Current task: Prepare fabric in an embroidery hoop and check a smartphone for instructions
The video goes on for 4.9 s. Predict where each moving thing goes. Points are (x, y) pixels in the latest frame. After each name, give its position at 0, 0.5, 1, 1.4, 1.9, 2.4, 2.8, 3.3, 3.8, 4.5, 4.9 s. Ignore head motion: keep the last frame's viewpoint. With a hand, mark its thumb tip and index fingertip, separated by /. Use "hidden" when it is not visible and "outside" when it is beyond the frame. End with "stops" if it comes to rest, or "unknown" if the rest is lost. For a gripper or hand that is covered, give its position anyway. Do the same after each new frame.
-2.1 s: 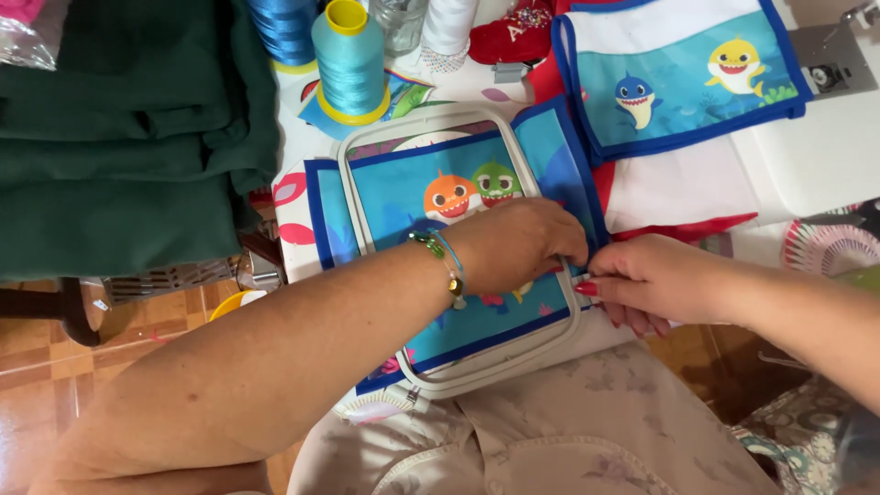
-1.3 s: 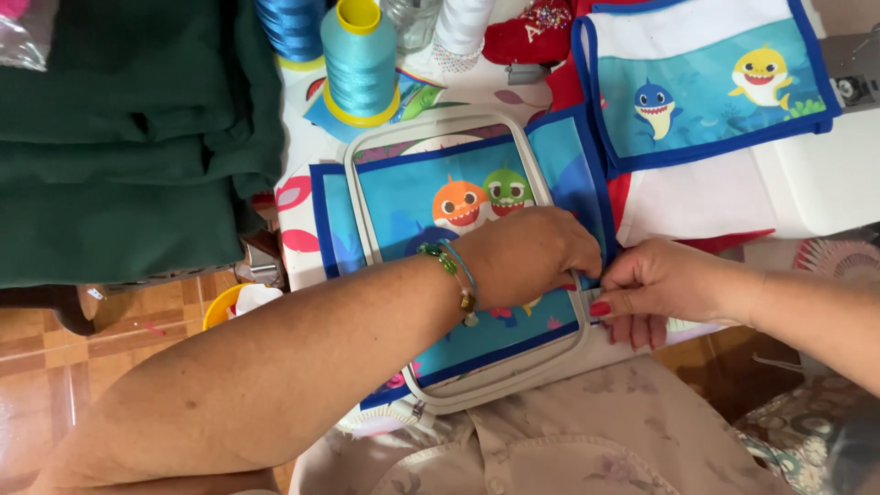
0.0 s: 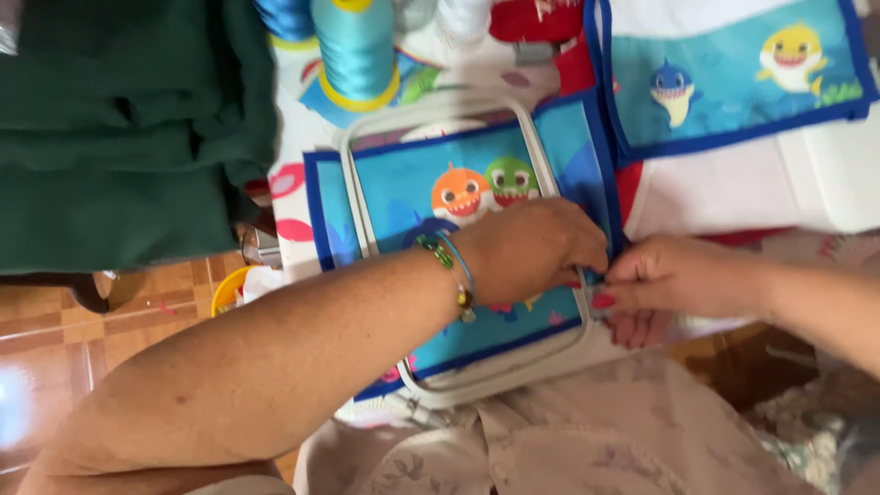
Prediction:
embroidery hoop with blue shark-print fabric: (462, 245) (463, 246) (462, 247) (460, 249) (460, 246) (462, 245) (495, 247) (569, 269) (571, 280) (533, 277) (493, 260)
small gray hoop clip: (591, 298) (595, 305) (593, 307) (594, 310) (594, 311) (592, 306) (607, 286) (632, 252) (450, 276) (656, 338) (625, 303)
left hand: (587, 287)/(598, 276) (581, 280)/(597, 277) (579, 281)/(601, 284) (565, 281)/(600, 295) (573, 283)/(620, 304) (577, 317)/(607, 294) (592, 290)/(600, 287) (633, 250)/(634, 233) (433, 288)/(430, 278) (633, 344)/(633, 329) (585, 297)/(609, 291)
right hand: (601, 301)/(612, 331) (610, 309)/(612, 328) (610, 309)/(608, 328) (610, 310)/(608, 329) (611, 311)/(626, 333) (610, 321)/(616, 338) (664, 333)/(655, 342) (685, 360)/(680, 342) (580, 416)/(536, 397) (650, 359)/(661, 326) (636, 311)/(642, 301)

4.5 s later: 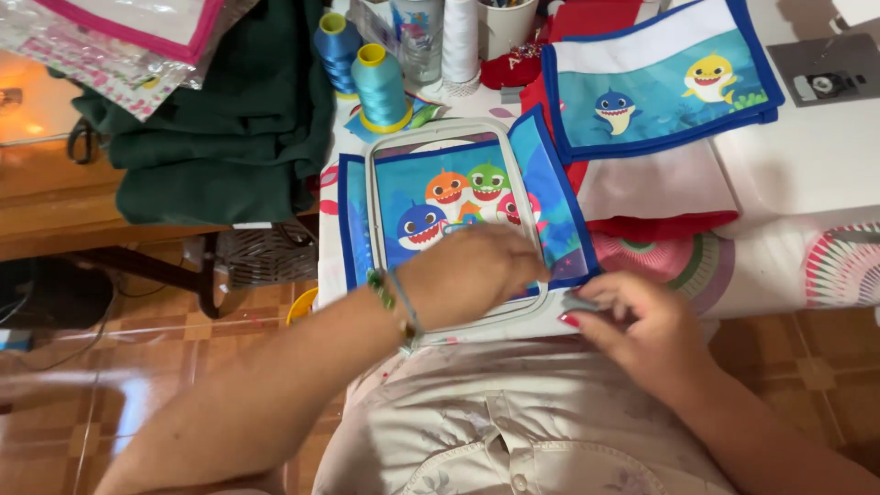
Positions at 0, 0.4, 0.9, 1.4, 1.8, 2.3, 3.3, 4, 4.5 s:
embroidery hoop with blue shark-print fabric: (454, 227) (448, 233) (441, 237) (441, 239) (437, 237) stops
small gray hoop clip: (580, 302) (558, 275) (546, 273) (542, 277) (538, 274) (539, 272) (544, 265) (540, 268) (535, 268)
left hand: (535, 287)/(541, 279) (527, 270)/(544, 264) (526, 273)/(553, 260) (526, 270)/(578, 274) (531, 273)/(573, 277) (531, 270)/(569, 273) (523, 267)/(561, 245) (526, 267)/(565, 258) (528, 268)/(557, 267)
right hand: (575, 321)/(584, 292) (563, 279)/(575, 275) (554, 272)/(561, 267) (512, 316)/(547, 268) (499, 338)/(541, 265) (508, 328)/(544, 265) (554, 279)/(557, 259) (512, 320)/(543, 262) (521, 316)/(537, 265)

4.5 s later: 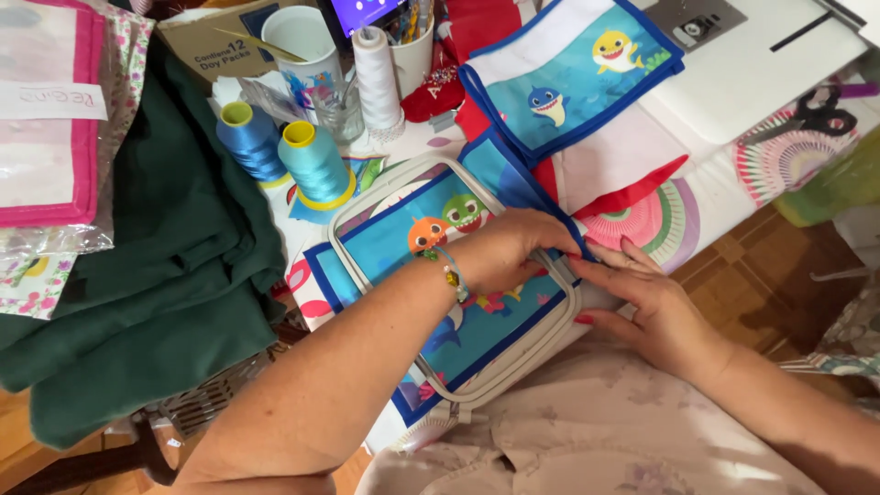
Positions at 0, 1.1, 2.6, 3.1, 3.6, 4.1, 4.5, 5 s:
embroidery hoop with blue shark-print fabric: (454, 279) (453, 275) (435, 267) (452, 268) (463, 264) (490, 273) (494, 294) (488, 301)
small gray hoop clip: (564, 268) (566, 262) (556, 269) (540, 256) (549, 267) (558, 280) (594, 262) (638, 239)
left hand: (550, 270)/(580, 257) (556, 255)/(570, 254) (548, 254)/(528, 252) (540, 274)/(553, 245) (571, 272)/(563, 259) (553, 254)/(565, 225) (402, 394)/(403, 365) outside/(434, 491)
right hand: (578, 318)/(572, 264) (578, 268)/(596, 275) (561, 293)/(590, 292) (555, 280)/(588, 283) (564, 276)/(612, 285) (570, 302)/(566, 253) (546, 297)/(530, 263) (650, 228)/(634, 218)

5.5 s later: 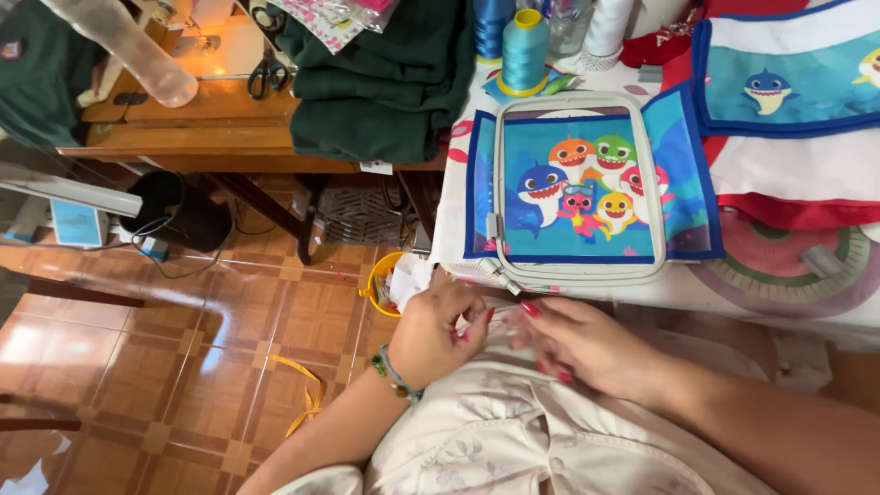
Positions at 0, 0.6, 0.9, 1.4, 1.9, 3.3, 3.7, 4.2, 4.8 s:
embroidery hoop with blue shark-print fabric: (577, 190) (588, 185) (590, 188) (590, 190) (595, 195) (585, 210) (571, 204) (559, 227) (547, 239)
light blue thread cone: (524, 54) (524, 54) (524, 54) (524, 54) (518, 41) (531, 32) (523, 30) stops
left hand: (483, 309)/(473, 323) (449, 294)/(448, 303) (476, 258)/(498, 223) (528, 99)/(504, 101) (535, 74)/(496, 46) (497, 86)/(512, 70) (480, 149)/(459, 135) (450, 246)/(432, 276) (580, 246)/(604, 208)
right hand: (528, 310)/(506, 321) (523, 279)/(520, 302) (517, 282)/(500, 303) (519, 282)/(503, 308) (535, 276)/(491, 320) (547, 302)/(524, 325) (574, 319)/(552, 332) (665, 300)/(675, 347) (661, 321)/(667, 351)

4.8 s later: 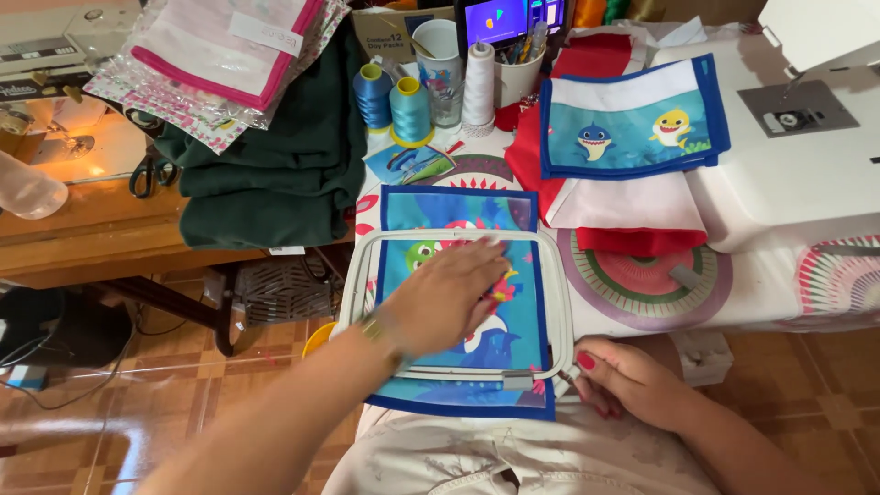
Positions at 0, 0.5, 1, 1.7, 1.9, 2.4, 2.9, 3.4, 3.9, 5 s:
embroidery hoop with blue shark-print fabric: (461, 305) (442, 299) (446, 298) stops
small gray hoop clip: (686, 278) (686, 278) (652, 266) (505, 209) (500, 210) (499, 220) (504, 219) (498, 225) (500, 215) (501, 223)
left hand: (494, 302)/(508, 264) (505, 272)/(502, 221) (496, 229)/(498, 220) (491, 226)/(497, 214) (489, 225)/(495, 210) (490, 221)/(499, 211) (494, 223)/(500, 207) (494, 224)/(499, 215) (486, 227)/(498, 201) (493, 227)/(505, 215)
right hand: (579, 357)/(590, 383) (573, 357)/(575, 372) (664, 283)/(657, 256) (512, 209)/(505, 201) (508, 210)/(500, 203) (510, 229)/(496, 210) (527, 237)/(502, 204) (521, 233)/(498, 219) (515, 215)/(503, 205) (523, 231)/(504, 220)

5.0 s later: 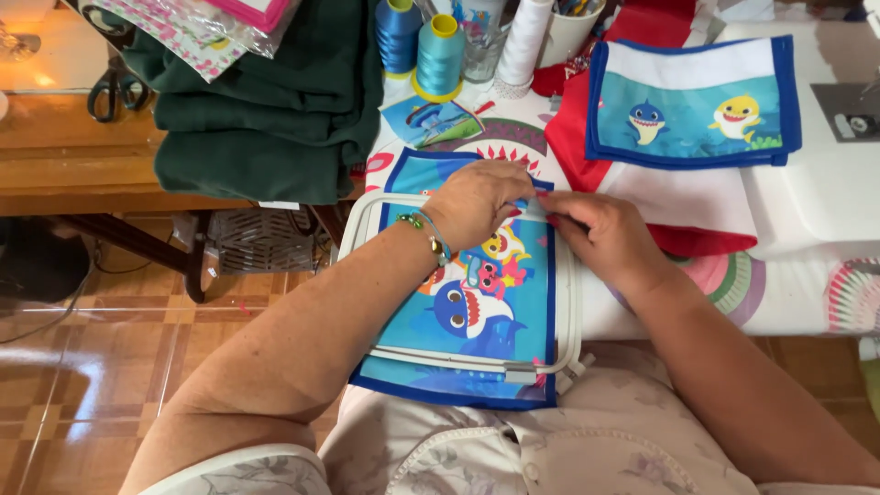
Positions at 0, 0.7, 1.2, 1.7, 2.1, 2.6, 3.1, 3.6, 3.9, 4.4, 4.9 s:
embroidery hoop with blue shark-print fabric: (465, 283) (478, 299) (466, 292) (458, 309) (455, 312) (457, 312) (448, 313) (570, 248) (853, 239) outside outside
small gray hoop clip: (538, 206) (547, 214) (544, 211) (545, 231) (545, 231) (543, 231) (537, 227) (667, 300) outside outside outside
left hand: (520, 207)/(536, 196) (430, 377)/(439, 353) (338, 336)/(348, 328) (340, 324)/(356, 340) (336, 323)/(350, 335) (318, 319)/(344, 353) (324, 323)/(341, 327) (458, 60)/(475, 69) (793, 9)/(768, 82) (822, 124)/(802, 120) (823, 126)/(826, 83)
right hand: (558, 218)/(540, 203) (619, 287)/(606, 263) (603, 357)/(584, 361) (571, 383)/(582, 410) (573, 388)/(564, 404) (571, 379)/(588, 409) (570, 385)/(547, 379) (686, 346)/(637, 327) (876, 346)/(821, 323) outside outside

